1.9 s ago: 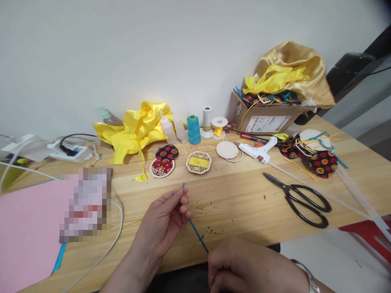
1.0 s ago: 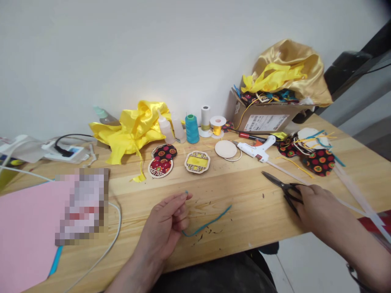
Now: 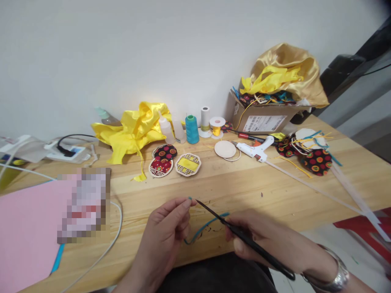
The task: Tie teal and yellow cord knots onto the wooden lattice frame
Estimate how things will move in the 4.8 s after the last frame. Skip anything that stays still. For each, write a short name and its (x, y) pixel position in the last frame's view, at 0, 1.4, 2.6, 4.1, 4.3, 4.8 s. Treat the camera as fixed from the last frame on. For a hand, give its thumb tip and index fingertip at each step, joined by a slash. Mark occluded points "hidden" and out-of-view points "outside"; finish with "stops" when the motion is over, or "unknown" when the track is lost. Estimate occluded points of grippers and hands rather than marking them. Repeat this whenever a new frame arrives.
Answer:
teal cord: (197, 234) (194, 238) (197, 235) (191, 236) (190, 238) (194, 238)
black scissors: (244, 237) (287, 194) (300, 194) stops
left hand: (191, 202)/(195, 203) (185, 197)/(195, 201) (201, 214)/(205, 202) (191, 209)/(196, 214) (190, 207)/(195, 210) (192, 209)/(195, 209)
right hand: (228, 247)/(237, 249) (287, 198)/(292, 202) (204, 208)/(205, 217) (205, 158)/(208, 167) (210, 138)/(213, 152) outside

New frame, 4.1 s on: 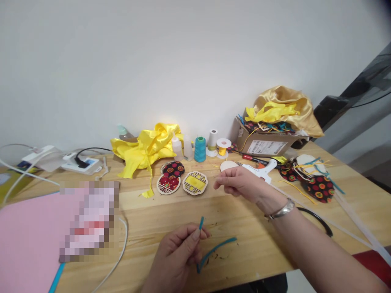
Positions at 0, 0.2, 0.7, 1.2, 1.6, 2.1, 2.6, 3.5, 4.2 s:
teal cord: (203, 260) (202, 263) (205, 262) (205, 263) (194, 245) (203, 242) (193, 241) (204, 241) (195, 243)
left hand: (203, 230)/(206, 235) (202, 227)/(206, 231) (204, 230)/(206, 231) (204, 227)/(206, 229) (184, 218)/(188, 209) (203, 214)/(206, 223) (190, 212)/(195, 210) (203, 222)/(207, 231) (194, 219)/(198, 210)
right hand: (216, 178)/(218, 187) (225, 162)/(227, 175) (297, 36)/(243, 68) unknown

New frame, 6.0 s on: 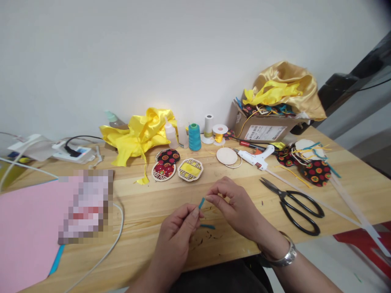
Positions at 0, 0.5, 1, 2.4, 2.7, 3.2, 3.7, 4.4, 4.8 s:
teal cord: (200, 208) (200, 205) (209, 208) (204, 232) (198, 228) (197, 235) (201, 245) (194, 245) (193, 244)
left hand: (198, 210)/(202, 216) (198, 209)/(203, 213) (206, 215)/(211, 223) (202, 207)/(207, 215) (196, 200)/(198, 204) (192, 197)/(195, 200) (200, 198)/(201, 211) (191, 196)/(194, 198) (189, 196)/(192, 198)
right hand: (209, 196)/(211, 203) (206, 204)/(202, 200) (212, 196)/(212, 201) (219, 274)/(216, 292) (222, 289)/outside outside (194, 196)/(194, 205) (252, 185)/(247, 185) (294, 207)/(291, 196)

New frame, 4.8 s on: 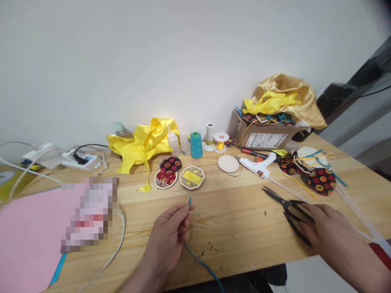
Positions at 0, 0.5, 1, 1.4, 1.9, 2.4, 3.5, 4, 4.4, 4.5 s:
teal cord: (194, 256) (192, 255) (190, 256) (191, 258) (186, 255) (193, 243) (200, 187) (202, 183) (193, 181) (193, 182)
black scissors: (292, 210) (273, 220) (228, 218) (219, 216) (255, 219) (284, 202) stops
left hand: (191, 205)/(194, 207) (191, 206)/(194, 206) (189, 208)/(192, 208) (192, 208)/(194, 210) (186, 207)/(189, 208) (200, 195)/(202, 203) (203, 189)/(204, 193) (203, 192)/(202, 200) (196, 182)/(199, 181) (195, 182)/(199, 180)
right hand: (299, 218)/(295, 206) (269, 229)/(265, 219) (215, 222)/(235, 234) (206, 221)/(231, 230) (253, 227)/(261, 221) (244, 185)/(235, 183) (220, 157)/(221, 166) (222, 155)/(222, 163) (200, 183)/(198, 187) (199, 184)/(198, 188)

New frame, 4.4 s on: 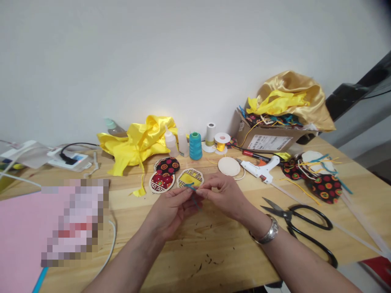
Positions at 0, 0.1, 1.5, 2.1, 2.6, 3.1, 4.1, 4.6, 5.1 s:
teal cord: (192, 188) (191, 189) (190, 190) (190, 190) (193, 188) (201, 188) (204, 189) (205, 191) (205, 193)
left hand: (195, 189)/(198, 187) (194, 189)/(198, 186) (193, 184)/(197, 184) (193, 185)/(196, 184) (196, 195)/(203, 194) (201, 197)/(205, 206) (201, 199)/(204, 212) (203, 199)/(203, 213) (185, 185)/(184, 171)
right hand: (199, 190)/(197, 194) (199, 192)/(197, 195) (198, 196)/(203, 205) (199, 199)/(208, 209) (192, 196)/(197, 190) (203, 183)/(207, 195) (210, 183)/(204, 184) (212, 185)/(211, 187) (212, 184)/(211, 189)

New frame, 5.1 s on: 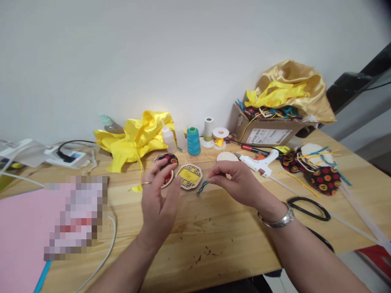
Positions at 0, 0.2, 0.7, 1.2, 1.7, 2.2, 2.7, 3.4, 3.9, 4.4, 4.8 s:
teal cord: (202, 187) (197, 195) (194, 199) (191, 216) (191, 197) (185, 197) (185, 198) (185, 201) (187, 201) (189, 200) (187, 194)
white spool of yellow cord: (220, 138) (220, 138) (220, 138) (220, 138) (220, 138) (220, 138) (220, 138) (215, 139) (225, 139) (237, 145) (241, 142)
yellow cord: hidden hidden hidden hidden hidden hidden (212, 145) (221, 117) (226, 106) (232, 94) (194, 152)
left hand: (181, 180)/(181, 166) (183, 182)/(188, 170) (197, 185)/(203, 195) (200, 187)/(204, 193) (195, 186)/(199, 193) (190, 181)/(194, 186) (191, 182)/(195, 188) (191, 183)/(196, 190) (194, 185)/(196, 191) (194, 184)/(198, 190) (191, 181)/(195, 185)
right hand: (209, 178)/(208, 184) (204, 187)/(202, 192) (203, 184)/(201, 189) (202, 184)/(201, 189) (212, 166)/(212, 169) (233, 145)/(231, 149) (211, 156)/(209, 155) (225, 110)/(221, 115) (237, 72)/(233, 77) (241, 42)/(236, 51) (201, 155)/(201, 164)

